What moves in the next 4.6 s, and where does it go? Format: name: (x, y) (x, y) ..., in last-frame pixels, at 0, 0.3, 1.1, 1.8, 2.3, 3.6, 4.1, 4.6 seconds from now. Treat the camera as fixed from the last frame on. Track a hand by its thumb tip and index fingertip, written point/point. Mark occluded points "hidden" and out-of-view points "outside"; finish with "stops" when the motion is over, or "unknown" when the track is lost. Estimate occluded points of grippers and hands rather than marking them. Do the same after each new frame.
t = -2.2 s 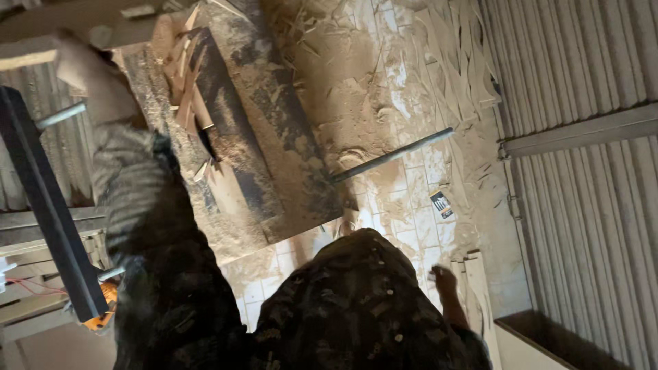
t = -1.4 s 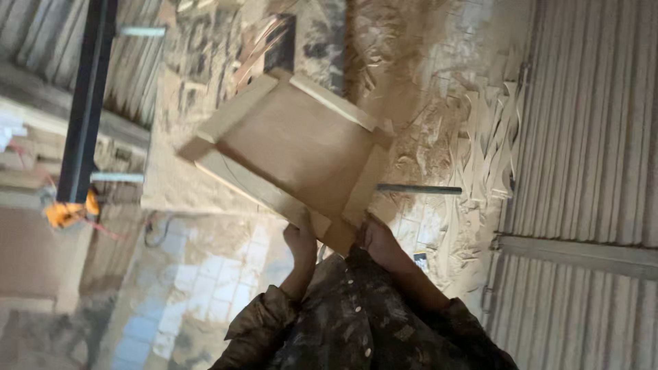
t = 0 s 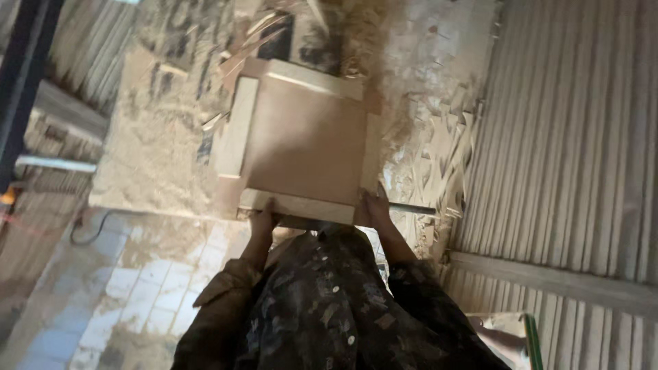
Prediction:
brown wooden panel with pale edge strips: (305, 143) (308, 135) (312, 143) (313, 134) (313, 135) (323, 85) (318, 132) (316, 128)
left hand: (274, 191)/(276, 200) (272, 186)/(276, 196) (270, 193)/(274, 201) (268, 179)/(273, 191) (279, 181)/(280, 194) (277, 123)/(279, 140) (278, 183)/(277, 200) (268, 167)/(271, 180)
right hand: (360, 185)/(371, 171) (362, 183)/(370, 168) (365, 194)/(372, 185) (361, 182)/(369, 174) (357, 184)/(365, 176) (353, 137)/(365, 139) (358, 191)/(370, 186) (349, 188)/(358, 184)

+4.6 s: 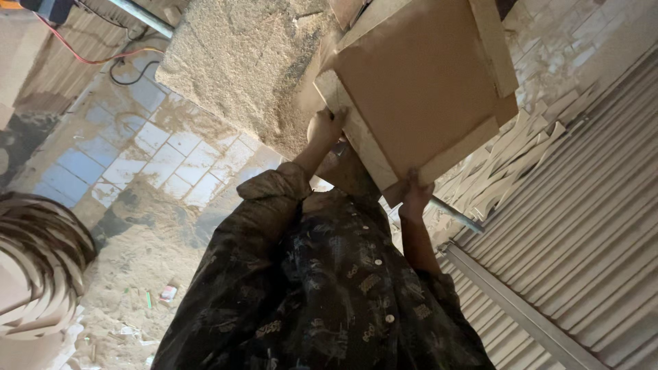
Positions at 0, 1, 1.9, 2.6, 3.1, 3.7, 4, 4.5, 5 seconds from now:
left hand: (345, 109)/(340, 122) (355, 104)/(345, 111) (348, 104)/(337, 115) (343, 104)/(331, 119) (355, 107)/(342, 114) (351, 106)/(337, 114) (345, 108)/(328, 120) (343, 110)/(328, 122) (338, 109)/(322, 118)
right hand: (414, 168)/(423, 166) (395, 163)/(389, 162) (382, 182)/(382, 182) (409, 167)/(406, 162) (406, 163)/(400, 161) (402, 162)/(399, 159) (396, 165)/(389, 160) (414, 161)/(401, 156) (409, 165)/(394, 162)

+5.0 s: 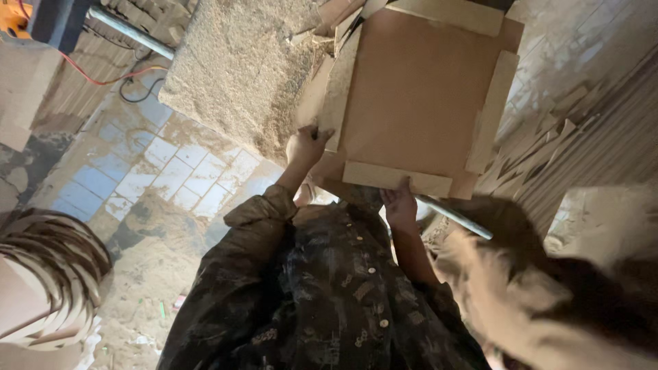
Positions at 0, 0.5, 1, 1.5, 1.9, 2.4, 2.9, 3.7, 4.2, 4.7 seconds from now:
brown wooden panel with pale edge strips: (419, 95) (420, 93) (415, 95) (416, 97) (425, 81) (458, 50) (424, 92) (417, 101) (415, 97) (413, 93)
left hand: (337, 118)/(323, 127) (329, 102)/(314, 108) (321, 101)/(307, 106) (335, 142)/(332, 151) (344, 118)/(338, 129) (365, 68)/(356, 84) (340, 120)/(333, 131) (330, 123)/(325, 137) (342, 123)/(334, 125) (345, 116)/(338, 122)
right hand: (411, 171)/(397, 168) (396, 169)/(382, 167) (390, 174)/(378, 170) (389, 172)/(378, 167) (391, 152)/(379, 150) (411, 112)/(396, 112) (443, 197)/(430, 188) (439, 181)/(434, 172) (431, 182)/(425, 171) (417, 181)/(406, 173)

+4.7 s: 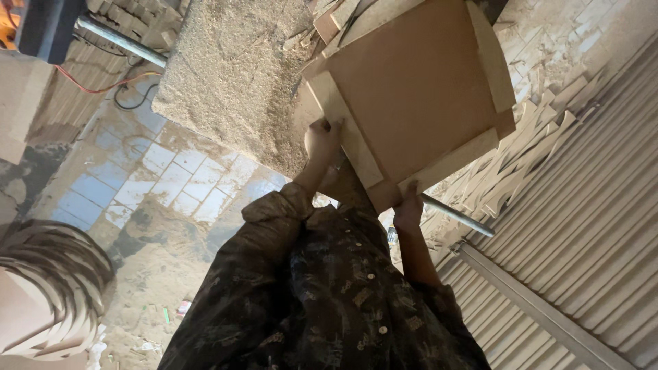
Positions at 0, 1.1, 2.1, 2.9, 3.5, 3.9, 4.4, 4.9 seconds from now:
brown wooden panel with pale edge strips: (411, 92) (415, 88) (410, 97) (425, 67) (415, 88) (410, 98) (409, 89) (407, 98)
left hand: (343, 118)/(336, 124) (345, 99)/(333, 116) (342, 127)/(331, 133) (355, 92)/(345, 100) (339, 116)/(327, 123) (329, 131)/(319, 140) (332, 111)/(322, 122) (327, 106)/(318, 115)
right hand: (417, 181)/(406, 174) (396, 187)/(397, 179) (416, 173)/(404, 169) (425, 148)/(410, 146) (396, 166)/(387, 164) (388, 176)/(376, 174) (382, 162)/(375, 160) (374, 170)/(362, 169)

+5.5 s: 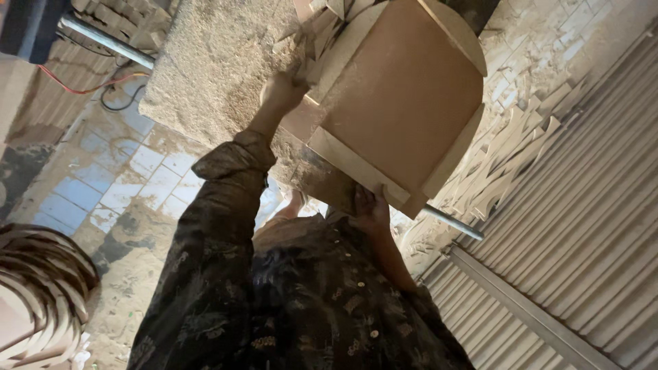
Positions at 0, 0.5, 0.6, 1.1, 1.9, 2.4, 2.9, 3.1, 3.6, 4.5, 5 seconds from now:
brown wooden panel with pale edge strips: (393, 101) (393, 106) (393, 104) (437, 57) (402, 101) (399, 96) (396, 101) (396, 100) (409, 81) (398, 102) (397, 101)
left hand: (313, 90)/(306, 92) (328, 149)/(324, 150) (330, 149)/(324, 158) (361, 87)/(351, 99) (328, 145)/(325, 153) (326, 121)/(317, 135) (322, 121)/(313, 133) (332, 132)/(326, 134) (346, 105)/(339, 110) (336, 115)/(327, 124) (331, 109)/(322, 124)
right hand: (384, 179)/(371, 173) (380, 181)/(368, 177) (381, 180)/(370, 174) (405, 120)/(391, 115) (432, 183)/(419, 179) (418, 183)/(403, 176) (405, 193)/(397, 182) (409, 191)/(393, 181) (411, 172)/(396, 163) (394, 191)/(381, 183) (391, 186)/(382, 179)

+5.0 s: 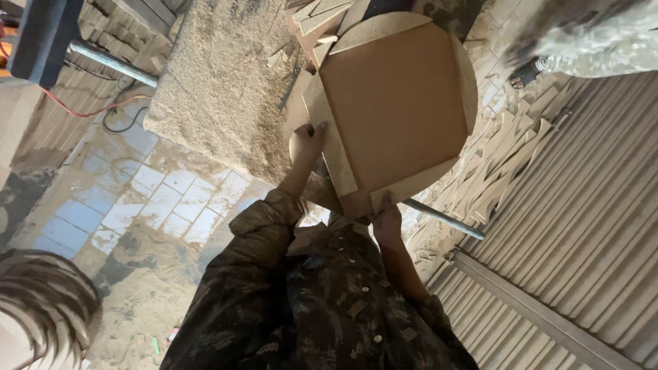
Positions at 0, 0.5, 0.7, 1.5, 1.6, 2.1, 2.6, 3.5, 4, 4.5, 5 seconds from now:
brown wooden panel with pale edge strips: (391, 108) (395, 103) (398, 99) (392, 111) (395, 106) (396, 106) (394, 104) (395, 106) (392, 102) (387, 103) (395, 88)
left hand: (328, 119)/(319, 133) (334, 130)/(326, 134) (339, 125)/(327, 139) (328, 129)/(322, 135) (327, 130)/(319, 142) (321, 126)/(312, 135) (322, 139)/(308, 148) (322, 128)/(301, 126) (310, 128)/(296, 128) (326, 164)/(322, 172) (330, 135)/(329, 148)
right hand: (390, 191)/(381, 185) (382, 190)/(370, 192) (381, 179)/(369, 180) (369, 197)/(355, 202) (380, 185)/(364, 189) (400, 181)/(390, 176) (396, 179)/(385, 175) (386, 177)/(372, 174) (370, 175)/(360, 173) (367, 175)/(356, 173) (361, 156)/(347, 153)

